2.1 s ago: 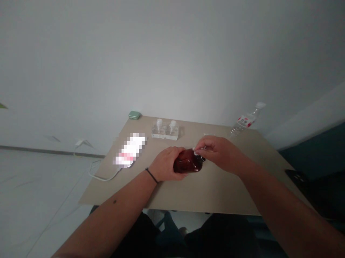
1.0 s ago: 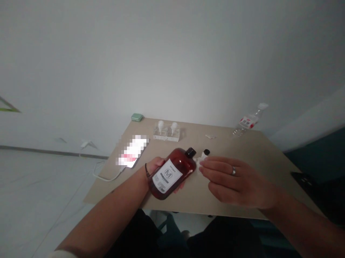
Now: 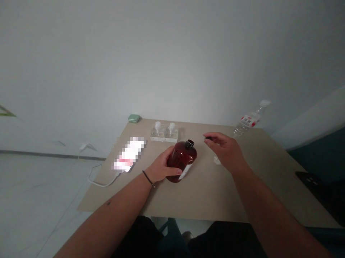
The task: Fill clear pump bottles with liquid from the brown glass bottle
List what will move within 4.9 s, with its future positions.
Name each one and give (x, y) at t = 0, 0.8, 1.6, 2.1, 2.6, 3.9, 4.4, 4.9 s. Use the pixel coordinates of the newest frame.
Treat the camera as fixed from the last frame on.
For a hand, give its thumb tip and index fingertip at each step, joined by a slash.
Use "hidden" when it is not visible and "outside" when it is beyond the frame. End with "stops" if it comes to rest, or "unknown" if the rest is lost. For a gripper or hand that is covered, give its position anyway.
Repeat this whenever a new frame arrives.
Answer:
brown glass bottle: (181, 161) (186, 169) (186, 168) (184, 158) (188, 166) (184, 168) (179, 154) hidden
black bottle cap: (209, 138) (199, 158) (192, 156) (189, 155) (203, 167) (196, 156) (180, 134) hidden
crumpled white tissue: (217, 161) (217, 161) (214, 159) (213, 159) (206, 160) (205, 156) (192, 157) (171, 167)
left hand: (182, 174)/(184, 148) (185, 187)/(190, 156) (187, 185)/(188, 157) (186, 175)/(181, 146) (189, 182)/(189, 154) (183, 182)/(190, 155) (179, 158)/(178, 143) unknown
right hand: (204, 140)/(203, 137) (201, 145)/(202, 153) (192, 156)/(202, 162) (212, 159)/(209, 154) (204, 161)/(200, 155) (202, 158)/(212, 161) (190, 159)/(188, 155) (174, 172)/(167, 170)

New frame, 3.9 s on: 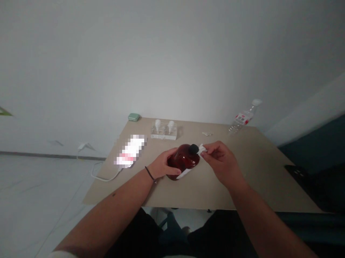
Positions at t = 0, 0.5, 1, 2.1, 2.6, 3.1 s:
brown glass bottle: (183, 161) (178, 150) hidden (178, 155) (172, 149) (171, 152)
black bottle cap: (194, 149) (179, 130) hidden (179, 133) (172, 132) (169, 133)
crumpled white tissue: (202, 150) (190, 153) (171, 161) (187, 146) hidden hidden
left hand: (182, 174)/(188, 150) (178, 152)/(177, 139) unknown
right hand: (199, 151)/(208, 154) (189, 153)/(186, 150) (173, 165)/(167, 163) (188, 152)/(180, 149) (169, 161)/(181, 140) unknown

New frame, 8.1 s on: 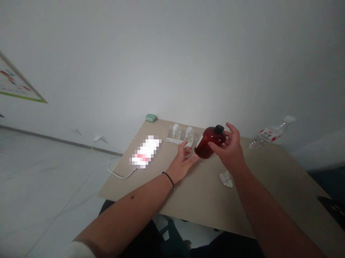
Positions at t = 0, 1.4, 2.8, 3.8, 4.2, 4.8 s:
brown glass bottle: (209, 143) (203, 136) stops
black bottle cap: (219, 129) (207, 125) stops
left hand: (199, 156)/(187, 143) (194, 161)/(192, 153) (146, 173)/(141, 157) stops
right hand: (208, 143)/(223, 124) (218, 157)/(217, 152) (215, 173)/(212, 169) (215, 172)/(212, 166) stops

